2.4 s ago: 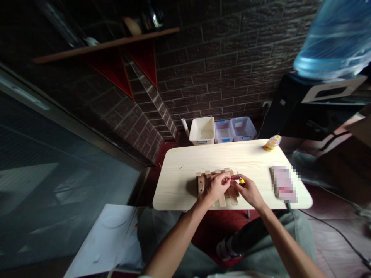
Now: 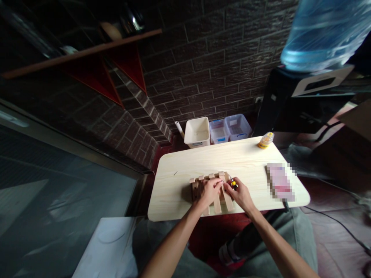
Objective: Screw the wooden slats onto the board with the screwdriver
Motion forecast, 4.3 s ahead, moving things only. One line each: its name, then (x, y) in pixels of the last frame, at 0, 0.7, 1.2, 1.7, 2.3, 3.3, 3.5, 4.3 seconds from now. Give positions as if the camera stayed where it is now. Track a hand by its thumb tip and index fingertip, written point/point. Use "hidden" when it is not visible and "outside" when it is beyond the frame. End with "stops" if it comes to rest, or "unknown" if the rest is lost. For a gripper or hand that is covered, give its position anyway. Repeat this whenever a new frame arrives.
right hand: (227, 185)/(230, 186) (227, 185)/(230, 187) (226, 186)/(230, 188) (223, 182)/(226, 184) (220, 184)/(222, 184) stops

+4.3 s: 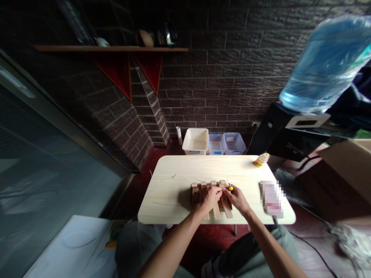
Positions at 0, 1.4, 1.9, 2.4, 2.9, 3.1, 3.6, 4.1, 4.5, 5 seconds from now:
right hand: (224, 190)/(224, 191) (224, 189)/(225, 191) (225, 189)/(225, 191) (233, 190)/(232, 194) (239, 193)/(237, 190) (231, 188)/(231, 186) (230, 186)/(228, 185) (227, 186)/(226, 186) (228, 188)/(225, 187) (225, 186)/(223, 184)

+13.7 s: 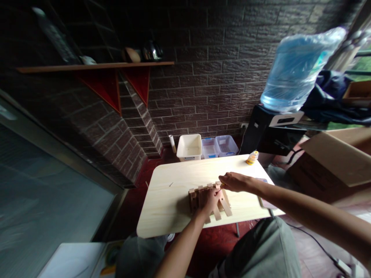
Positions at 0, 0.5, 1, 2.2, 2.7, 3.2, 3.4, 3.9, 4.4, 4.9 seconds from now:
left hand: (219, 192)/(220, 197) (219, 193)/(220, 197) (219, 192)/(219, 198) (220, 200)/(222, 195) (224, 203)/(226, 198) (220, 197)/(222, 194) (220, 194)/(221, 197) stops

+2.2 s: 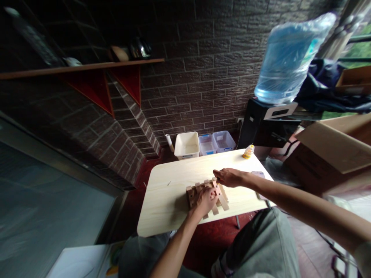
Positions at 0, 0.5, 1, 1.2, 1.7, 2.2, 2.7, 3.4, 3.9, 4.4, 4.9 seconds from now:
left hand: (216, 196)/(218, 191) (220, 199)/(222, 194) (216, 193)/(219, 190) (216, 189)/(217, 193) stops

